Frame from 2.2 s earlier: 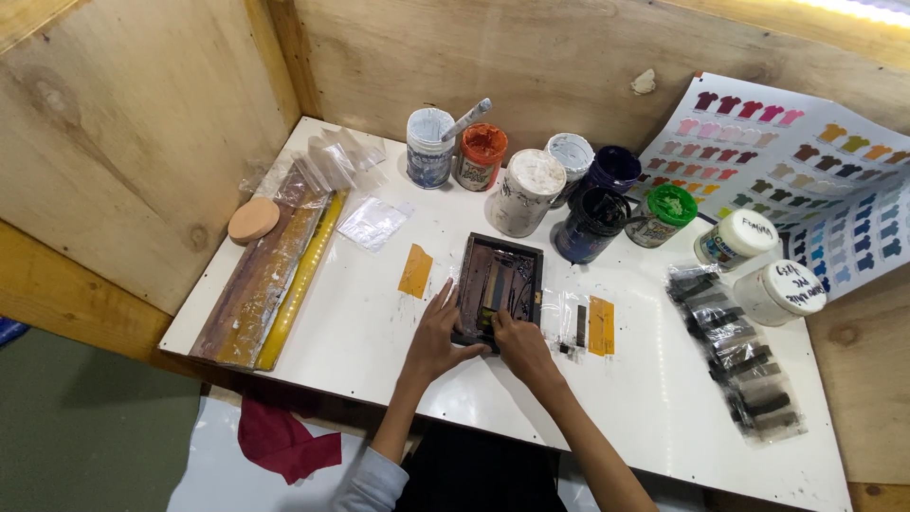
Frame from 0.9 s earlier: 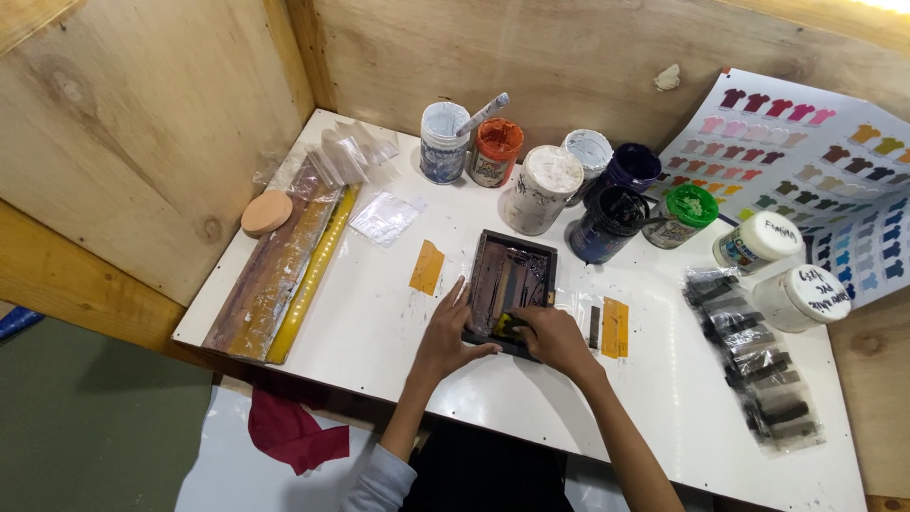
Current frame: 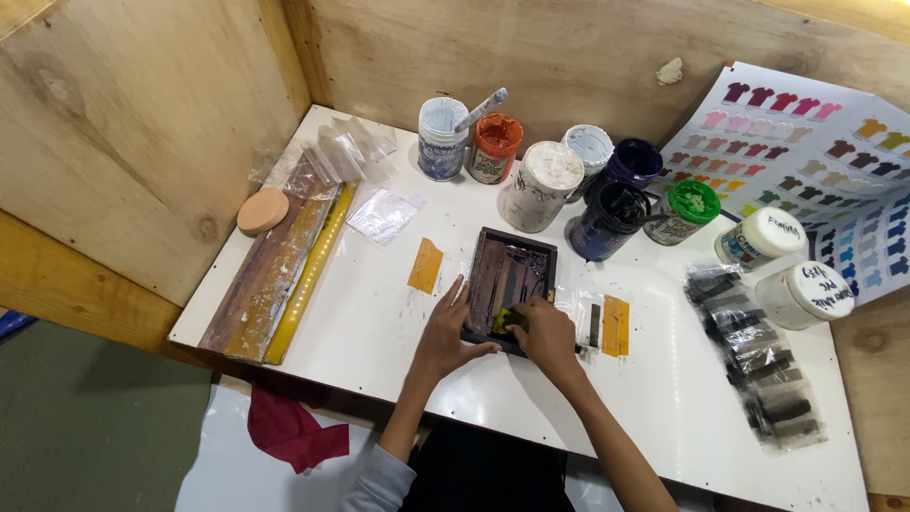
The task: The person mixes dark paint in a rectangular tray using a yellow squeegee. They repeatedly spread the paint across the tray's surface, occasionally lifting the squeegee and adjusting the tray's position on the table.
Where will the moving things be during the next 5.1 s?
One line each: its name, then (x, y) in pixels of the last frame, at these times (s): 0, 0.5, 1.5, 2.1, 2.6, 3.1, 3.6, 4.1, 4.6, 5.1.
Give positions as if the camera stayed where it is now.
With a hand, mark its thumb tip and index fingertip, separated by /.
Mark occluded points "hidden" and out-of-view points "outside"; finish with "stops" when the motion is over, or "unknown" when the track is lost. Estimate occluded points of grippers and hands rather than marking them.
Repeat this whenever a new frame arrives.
small yellow squeegee: (508, 320) (506, 306) (512, 269) (514, 254) (515, 247) (517, 245) (525, 254) stops
right hand: (513, 328)/(515, 310) (515, 315)/(514, 300) (520, 279)/(520, 265) (526, 264)/(522, 251) (523, 259)/(525, 247) (524, 255)/(525, 241) (561, 255)/(564, 242) (626, 301)/(630, 295) (613, 304)/(627, 295) (610, 304)/(621, 289)

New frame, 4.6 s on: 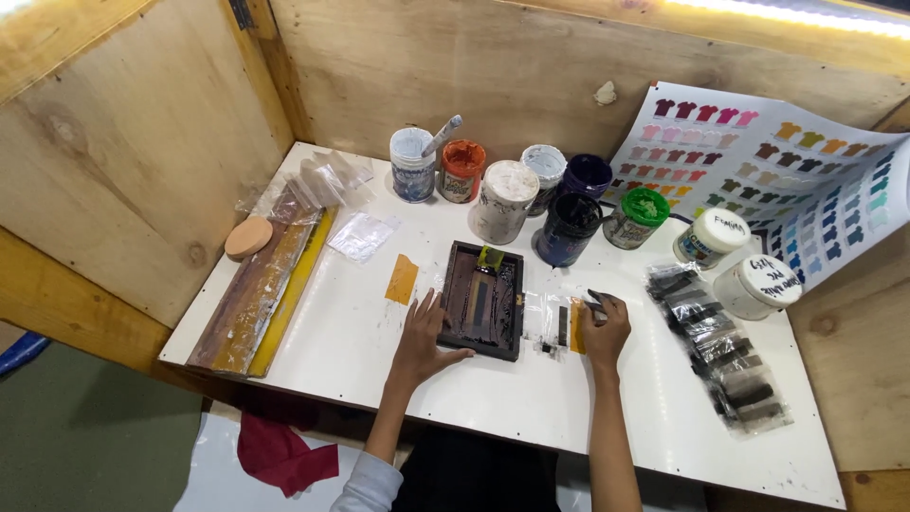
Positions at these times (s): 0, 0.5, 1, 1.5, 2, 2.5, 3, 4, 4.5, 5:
black rectangular tray (screen frame): (481, 300) (481, 299) (484, 300) (482, 299) (482, 300) (479, 295) (465, 293) (405, 268) (414, 272) (451, 288)
clear plastic strip with black printed bars: (549, 323) (552, 321) (553, 323) (551, 322) (551, 322) (550, 320) (541, 319) (519, 313) (528, 315) (538, 314)
left hand: (477, 350)/(452, 322) (474, 351)/(452, 325) (473, 351)/(450, 328) (472, 350)/(449, 332) (472, 349)/(448, 333) (472, 346)/(451, 318) (453, 350)/(422, 294) (402, 326)/(373, 310) (409, 330)/(382, 305) (440, 346)/(409, 293)

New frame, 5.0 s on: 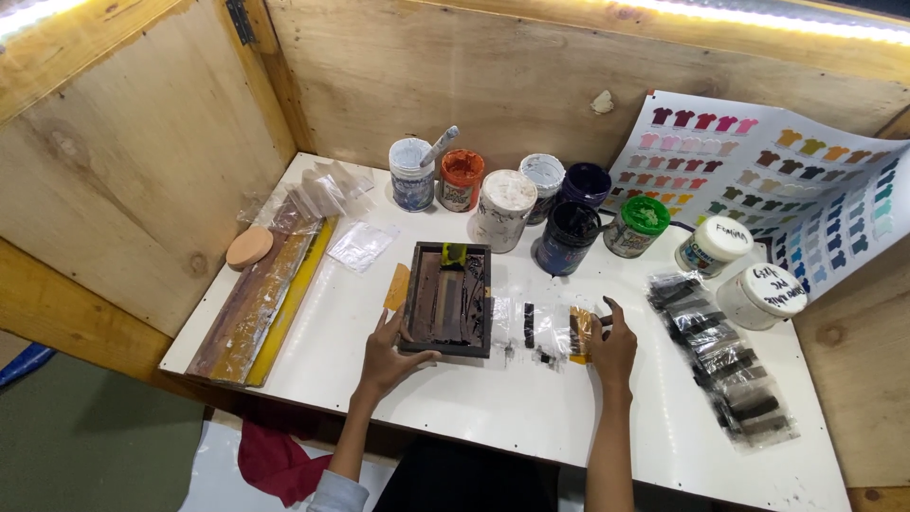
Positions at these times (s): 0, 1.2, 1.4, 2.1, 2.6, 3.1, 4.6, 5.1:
black rectangular tray (screen frame): (448, 299) (457, 307) stops
small yellow squeegee: (454, 256) (454, 256) (454, 256) (454, 256) (454, 256) (454, 266) (442, 281) (443, 274)
left hand: (436, 357)/(405, 303) (454, 366)/(421, 356) (453, 367)/(422, 358) (453, 371)/(422, 358) (455, 369)/(425, 358) (456, 366)/(427, 354) (457, 364)/(425, 313) (457, 364)/(430, 322)
right hand: (595, 318)/(606, 300) (600, 317)/(612, 307) (599, 318)/(610, 307) (598, 320)/(608, 308) (538, 305)/(537, 293) (476, 274)/(475, 259) (471, 287)/(470, 284) (471, 272)/(472, 271)

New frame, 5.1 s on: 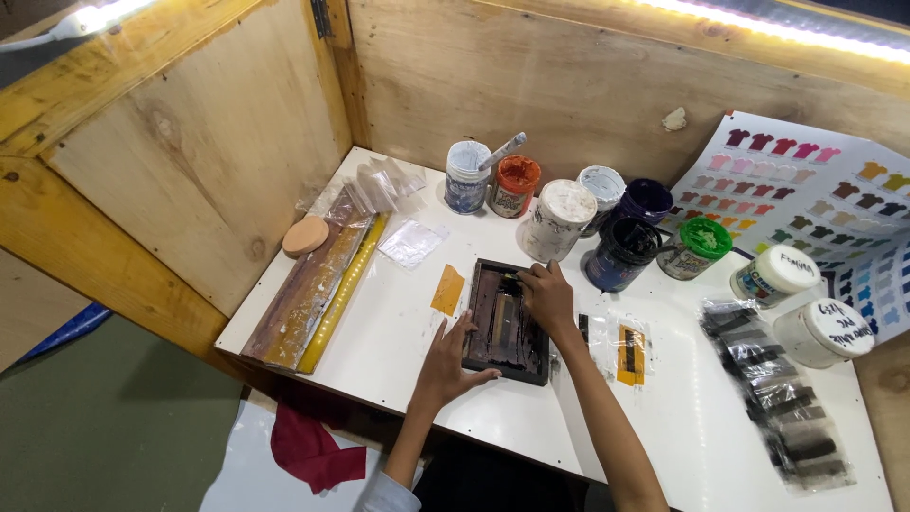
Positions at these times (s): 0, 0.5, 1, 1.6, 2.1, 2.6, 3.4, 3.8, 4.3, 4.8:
small yellow squeegee: (513, 283) (511, 282) (511, 287) (507, 308) (503, 330) (502, 345) (507, 340) stops
left hand: (503, 372)/(477, 327) (503, 373)/(478, 332) (501, 372)/(477, 333) (508, 375)/(477, 324) (529, 383)/(472, 323) (518, 387)/(471, 324) (531, 382)/(470, 324) stops
right hand: (519, 280)/(519, 279) (517, 286)/(515, 279) (523, 293)/(516, 292) (520, 315)/(513, 312) (518, 336)/(510, 329) (519, 350)/(511, 345) (525, 340)/(517, 333) (522, 341)/(515, 336) (522, 336)/(516, 329) (526, 344)/(517, 332)

